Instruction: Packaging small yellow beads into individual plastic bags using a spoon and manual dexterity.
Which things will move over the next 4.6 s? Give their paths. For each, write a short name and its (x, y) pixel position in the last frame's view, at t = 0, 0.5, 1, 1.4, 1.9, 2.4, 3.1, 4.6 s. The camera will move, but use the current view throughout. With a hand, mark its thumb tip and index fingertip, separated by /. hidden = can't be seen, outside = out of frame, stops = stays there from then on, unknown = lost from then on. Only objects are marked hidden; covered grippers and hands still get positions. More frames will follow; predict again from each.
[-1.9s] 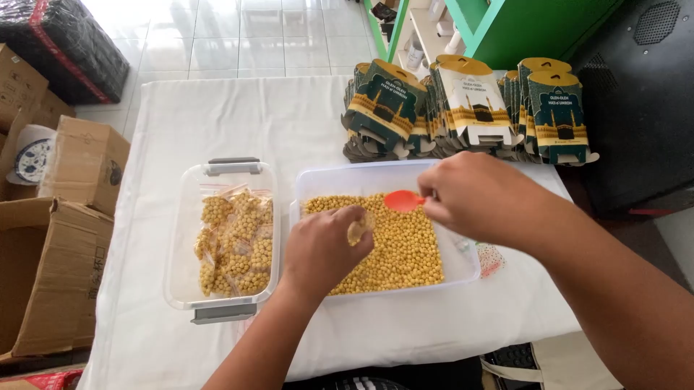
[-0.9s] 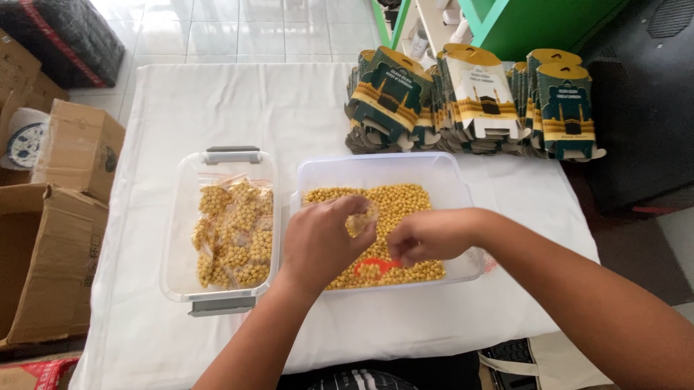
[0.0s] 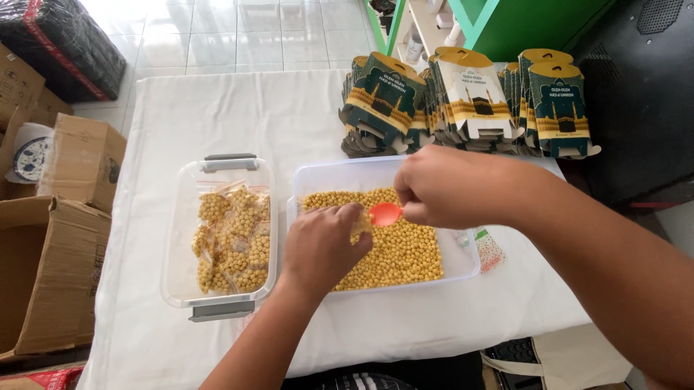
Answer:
red plastic spoon: (391, 213) (382, 252) (369, 258) stops
small clear zip bag: (361, 224) (354, 218) (363, 205) (363, 208) (365, 211) (368, 214) (369, 222) (337, 207)
left hand: (364, 233)/(359, 211) (369, 223)/(358, 203) (372, 212)/(359, 193) (351, 201)/(357, 198) (354, 199)/(355, 199) (360, 207)/(363, 207) (364, 212)/(367, 215) (321, 190)/(326, 191)
right hand: (405, 206)/(425, 226) (400, 245)/(400, 247) (358, 216)/(364, 223) (370, 204)/(367, 193) (376, 201)/(375, 201) (372, 205)/(373, 205) (369, 211)/(372, 215) (369, 198)/(375, 197)

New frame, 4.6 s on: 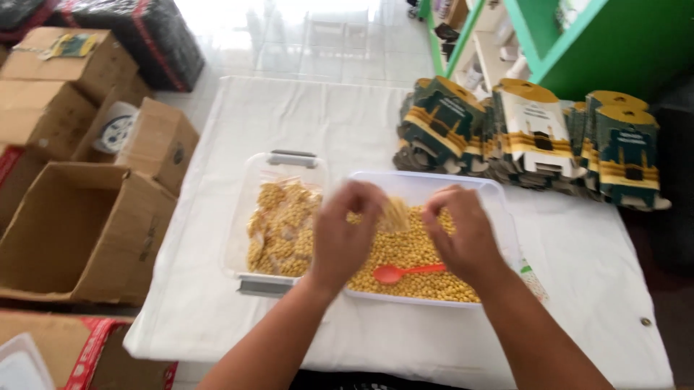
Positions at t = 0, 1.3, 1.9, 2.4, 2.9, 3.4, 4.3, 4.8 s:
small clear zip bag: hidden (283, 325) (409, 206) (413, 193) (427, 217) (423, 212) stops
left hand: (379, 197)/(384, 199) (273, 332)/(271, 335) (414, 214)/(407, 187) (417, 206)/(401, 184) (433, 227)/(431, 218) (422, 217)/(424, 216) (421, 222)/(419, 225) (421, 229)/(409, 232)
right hand: (421, 213)/(426, 212) (419, 227)/(426, 226) (415, 222)/(425, 218) (432, 206)/(431, 211) (417, 224)/(426, 233) (418, 216)/(425, 232) (419, 221)/(429, 232) (431, 214)/(436, 231)

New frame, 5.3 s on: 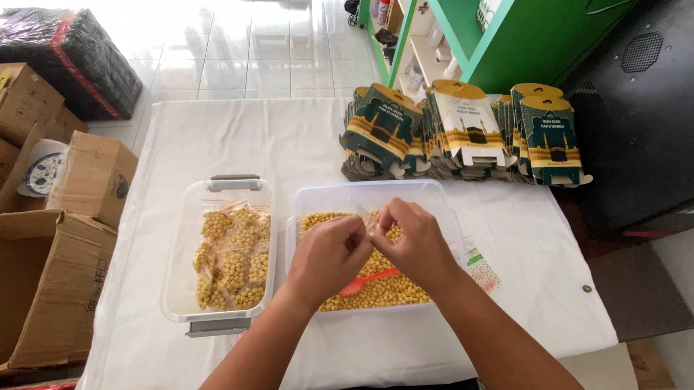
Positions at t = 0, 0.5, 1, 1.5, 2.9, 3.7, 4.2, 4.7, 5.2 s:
red plastic spoon: (365, 281) (365, 281) (365, 281) (365, 281) (364, 295) (352, 297) (359, 290) (361, 287) (374, 280)
small clear zip bag: (365, 218) (374, 215) (376, 221) (371, 233) (354, 217) (352, 216) (352, 215) (352, 218) (350, 223)
left hand: (367, 239)/(356, 251) (373, 241)/(377, 207) (372, 239)/(377, 213) (375, 234)/(375, 224) (366, 222)/(356, 209) (364, 224)/(354, 209) stops
right hand: (375, 228)/(383, 235) (368, 218)/(376, 227) (369, 219)/(373, 224) (367, 225)/(381, 229) (388, 290)/(386, 288) (376, 297)/(373, 294) (378, 286)/(379, 285) (383, 280)/(384, 281) (396, 270)/(399, 274)

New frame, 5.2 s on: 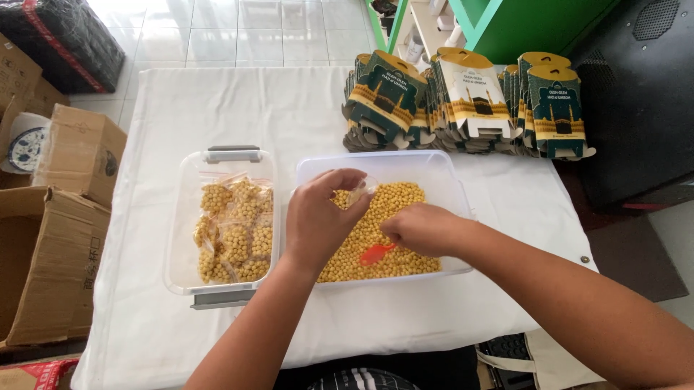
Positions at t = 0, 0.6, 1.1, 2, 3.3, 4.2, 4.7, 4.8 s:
red plastic spoon: (380, 251) (387, 248) (410, 195) (407, 174) (418, 187) (371, 207) (354, 233) (365, 230)
small clear zip bag: (358, 193) (355, 200) (364, 206) (358, 199) (360, 200) (350, 190) stops
left hand: (369, 195)/(364, 177) (374, 206)/(366, 184) (375, 213)/(374, 191) (374, 198)/(369, 181) (372, 204)/(366, 181) (369, 195)/(357, 174) stops
right hand: (401, 242)/(403, 245) (410, 239)/(407, 245) (435, 189)/(435, 201) (436, 166)/(438, 185) (447, 175)/(443, 187) (394, 200)/(388, 200) (362, 235)/(364, 231) (375, 223)/(375, 224)

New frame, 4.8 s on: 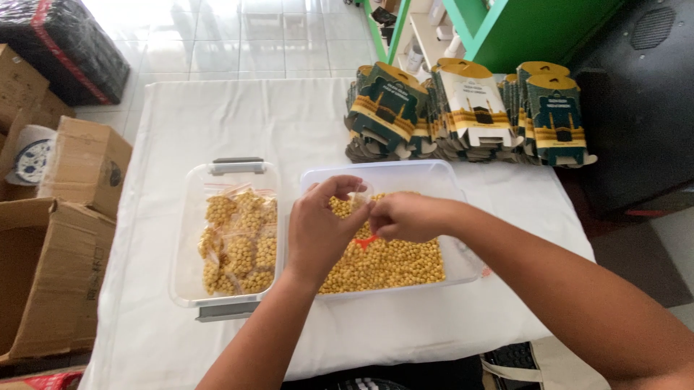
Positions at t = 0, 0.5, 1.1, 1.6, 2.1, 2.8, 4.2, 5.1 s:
red plastic spoon: (368, 241) (415, 193) (408, 202) (378, 268) stops
small clear zip bag: (354, 200) (363, 215) (362, 214) (372, 204) (377, 208) (380, 207) (385, 216) (252, 188)
left hand: (371, 205)/(359, 184) (374, 223)/(368, 198) (375, 216)/(363, 201) (386, 214)/(364, 200) (369, 200)/(370, 196) (374, 202)/(375, 202) (378, 204)/(380, 205) (241, 170)/(239, 167)
right hand: (378, 234)/(377, 234) (443, 185)/(441, 188) (438, 193)/(432, 200) (368, 225)/(382, 229) (384, 200)/(385, 191) (385, 199)/(388, 202) (384, 201)/(383, 204) (379, 208)/(395, 207)

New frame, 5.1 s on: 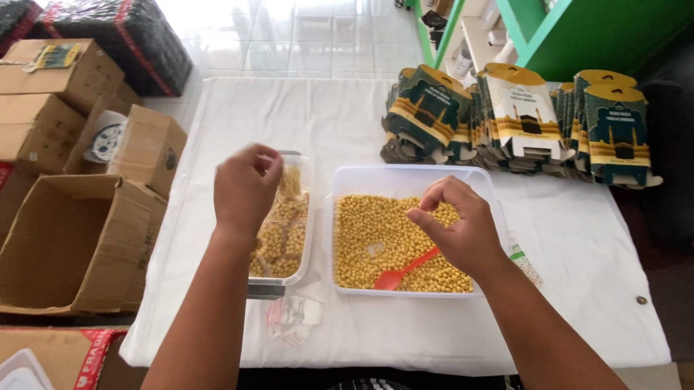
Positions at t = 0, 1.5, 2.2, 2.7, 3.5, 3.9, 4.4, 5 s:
small clear zip bag: hidden (291, 323) (296, 307) (408, 204) (406, 202) (408, 208) (406, 213) (406, 212)
left hand: (280, 162)/(278, 159) (277, 328)/(275, 334) (302, 312)/(279, 297) (401, 202)/(406, 198) (408, 220)/(407, 216) (409, 210)/(406, 211) (402, 216)/(404, 218) (401, 214)/(404, 214)
right hand: (408, 210)/(424, 211) (401, 234)/(415, 238) (394, 240)/(404, 237) (405, 212)/(413, 216) (401, 220)/(410, 225) (404, 217)/(406, 223) (407, 213)/(407, 219) (409, 212)/(411, 218)

